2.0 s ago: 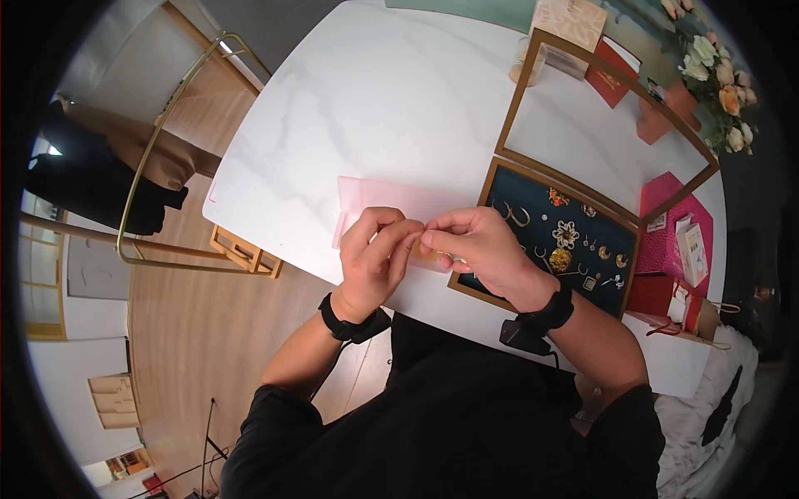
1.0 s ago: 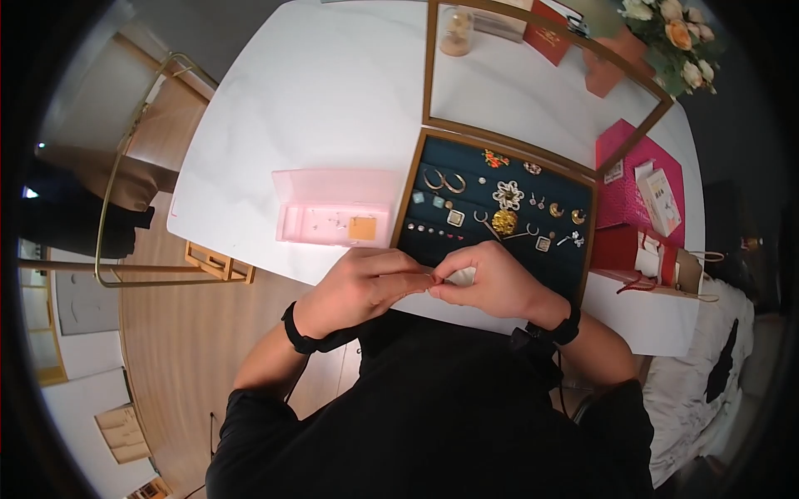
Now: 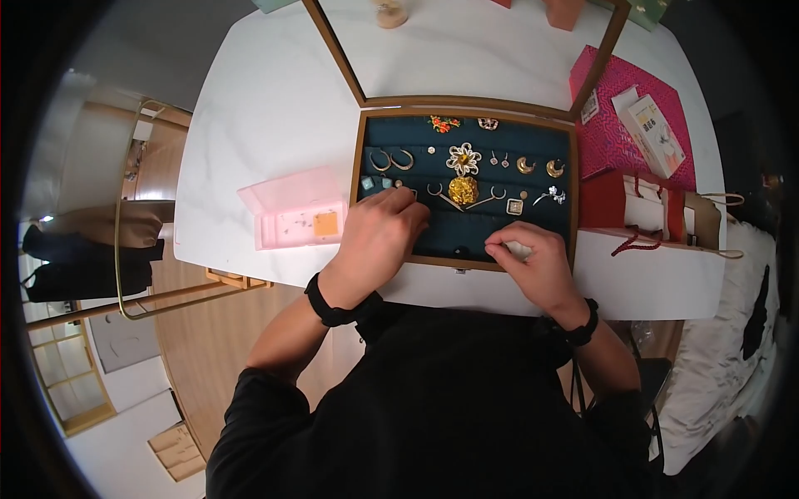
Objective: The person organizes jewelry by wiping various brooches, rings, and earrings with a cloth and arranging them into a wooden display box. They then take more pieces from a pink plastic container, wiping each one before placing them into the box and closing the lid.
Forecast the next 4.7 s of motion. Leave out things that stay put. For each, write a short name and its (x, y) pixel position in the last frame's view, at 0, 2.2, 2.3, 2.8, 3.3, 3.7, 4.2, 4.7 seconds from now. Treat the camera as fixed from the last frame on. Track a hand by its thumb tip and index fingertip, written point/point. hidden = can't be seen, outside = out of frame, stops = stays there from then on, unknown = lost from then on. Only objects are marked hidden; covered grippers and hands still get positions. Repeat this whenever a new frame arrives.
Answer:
small white wiping cloth: (518, 249) (518, 248) (518, 248) (518, 248) (510, 256) (499, 258) stops
small greenish stud earring: hidden hidden hidden hidden (481, 229) (474, 226) (469, 226) (464, 231)
left hand: (419, 226)/(421, 217) (419, 225)/(421, 221) (418, 225)/(421, 221) (414, 224)/(418, 216) (472, 240)/(472, 224) (465, 234)/(466, 225) (458, 239)/(464, 225) (440, 252)/(456, 233)
right hand: (491, 247)/(492, 241) (492, 247)/(491, 241) (492, 247)/(491, 241) (490, 246)/(490, 239) (489, 224)/(477, 223) (479, 224)/(468, 227) (476, 223)/(466, 227) (468, 228)/(458, 235)

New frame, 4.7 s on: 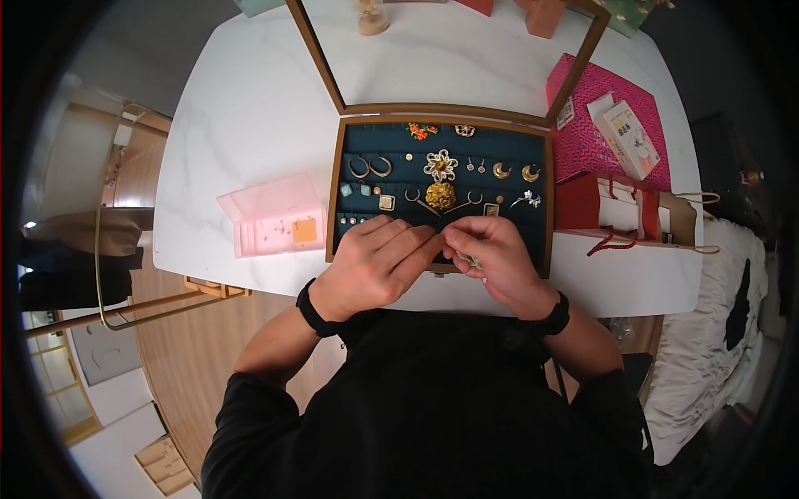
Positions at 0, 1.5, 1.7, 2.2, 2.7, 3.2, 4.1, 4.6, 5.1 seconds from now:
small white wiping cloth: (472, 262) (500, 246) (499, 247) (499, 246) (499, 247) (504, 248) hidden hidden hidden
small greenish stud earring: (442, 236) (414, 224) stops
left hand: (420, 257)/(435, 238) (410, 233)/(410, 225) (410, 234)/(411, 224) (411, 233)/(410, 225) (412, 233)/(410, 223) (274, 234)/(270, 231) (265, 270)/(258, 262) (255, 258)/(250, 248) (257, 252)/(254, 244)
right hand: (447, 232)/(437, 239) (473, 241)/(469, 236) (473, 241)/(468, 236) (473, 241)/(468, 236) (473, 242)/(468, 236) (476, 242)/(472, 240) (302, 245)/(300, 239) (288, 239)/(286, 237) (305, 229)/(299, 225)

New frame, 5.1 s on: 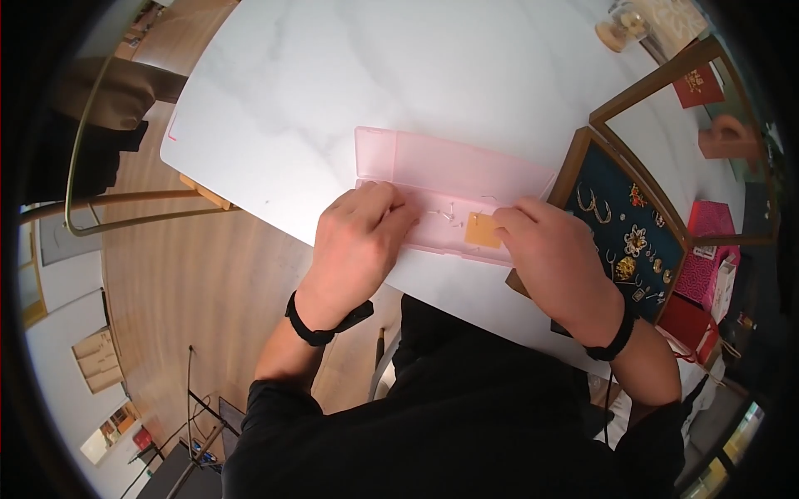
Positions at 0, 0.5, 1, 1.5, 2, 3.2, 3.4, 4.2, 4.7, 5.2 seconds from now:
small white wiping cloth: hidden hidden hidden hidden hidden (611, 360) (611, 353) (627, 311) (621, 306) (623, 316)
tiny silver stud earring: hidden (495, 303) (540, 319) (580, 332) (589, 343) (611, 349) (612, 348) (628, 307) (621, 302) (621, 300)
left hand: (400, 223)/(407, 213) (480, 304)/(486, 296) (511, 311)/(520, 304) (539, 315)/(544, 307) (546, 325)/(550, 320) (577, 339)/(580, 334) (580, 339)/(586, 333) (537, 301)/(539, 295) (521, 296)/(521, 292) (512, 289)/(509, 284)
right hand: (517, 241)/(515, 234) (493, 314)/(500, 290) (528, 319)/(538, 306) (564, 325)/(575, 314) (570, 344)/(583, 337) (589, 352)/(596, 344) (588, 349)/(596, 343) (612, 302)/(617, 296) (608, 297)/(612, 290) (605, 297)/(610, 292)

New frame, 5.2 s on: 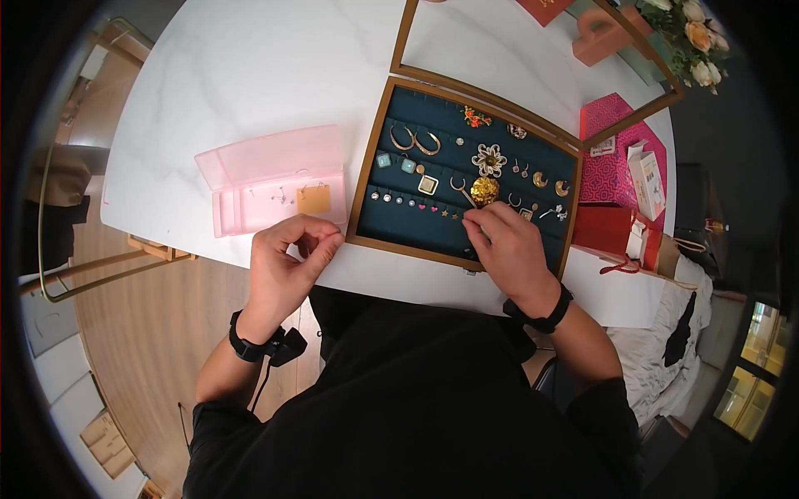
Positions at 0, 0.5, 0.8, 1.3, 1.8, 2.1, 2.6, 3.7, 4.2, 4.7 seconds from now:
small white wiping cloth: (497, 239) (500, 248) (502, 254) hidden hidden hidden hidden hidden (518, 255) hidden
tiny silver stud earring: hidden hidden hidden hidden hidden hidden (293, 200) (488, 238) (505, 233) (486, 222)
left hand: (337, 240)/(332, 236) (328, 232)/(324, 229) (249, 193)/(247, 189) (269, 204)/(271, 198) (271, 207)/(280, 198) (274, 206)/(274, 201) (286, 207)/(285, 204) (462, 246)/(471, 233) (433, 248)/(441, 236) (357, 232)/(357, 220)
right hand: (467, 226)/(470, 219) (473, 230)/(477, 220) (479, 243)/(484, 232) (471, 253)/(476, 243) (462, 257)/(467, 247) (460, 258)/(463, 249) (457, 259)/(459, 249) (480, 246)/(490, 230) (497, 246)/(502, 234) (487, 237)/(489, 232)

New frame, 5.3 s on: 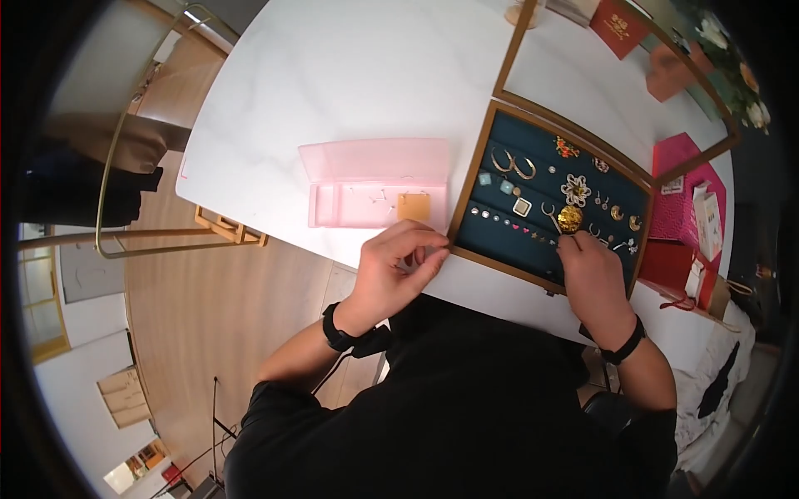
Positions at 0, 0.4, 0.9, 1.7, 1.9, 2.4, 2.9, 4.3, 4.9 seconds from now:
left hand: (440, 253)/(442, 245) (433, 260)/(435, 252) (378, 229)/(380, 224) (389, 207)/(394, 197) (391, 209)/(394, 201) (392, 206)/(395, 197) (451, 280)/(456, 272) (456, 290)/(466, 277) (468, 282)/(471, 281)
right hand: (572, 260)/(567, 253) (572, 263)/(566, 252) (567, 258)/(567, 245) (518, 279)/(518, 268) (514, 276)/(512, 264) (510, 274)/(503, 260) (463, 278)/(462, 259) (509, 285)/(510, 277) (516, 274)/(516, 262)

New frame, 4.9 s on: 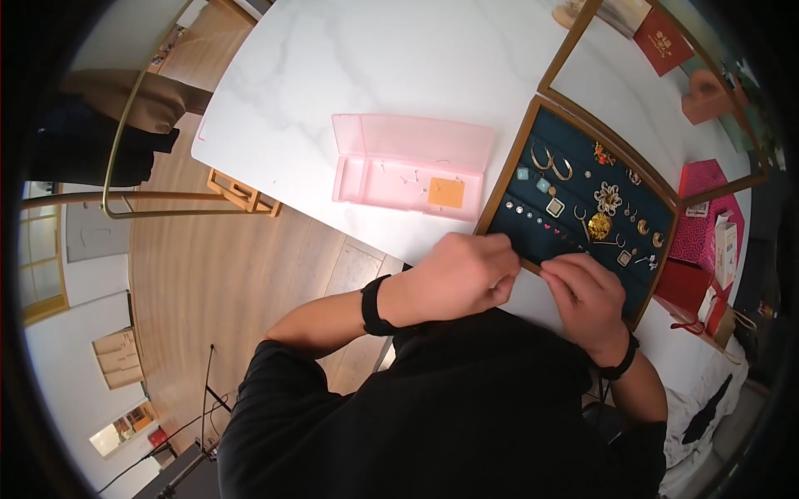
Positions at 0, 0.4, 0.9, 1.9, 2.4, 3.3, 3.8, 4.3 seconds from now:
small white wiping cloth: hidden hidden hidden (624, 288) (608, 273) (611, 288) (613, 299) (629, 317)
tiny silver stud earring: hidden (549, 257) (548, 254) (604, 270) (592, 258) stops
tiny stud earring: hidden hidden hidden hidden hidden hidden (569, 257) (618, 306)
left hand: (496, 277)/(499, 277) (538, 265)/(546, 262) (538, 260)/(546, 257) (420, 191)/(422, 186) (422, 190)/(423, 188) (420, 186)/(424, 185) (551, 254)/(563, 248) (602, 322)/(630, 311)
right hand: (546, 275)/(548, 263) (547, 267)/(556, 252) (552, 269)/(555, 255) (609, 276)/(612, 271) (596, 265)/(599, 259) (594, 267)/(599, 259) (591, 286)/(590, 275) (609, 312)/(599, 302)

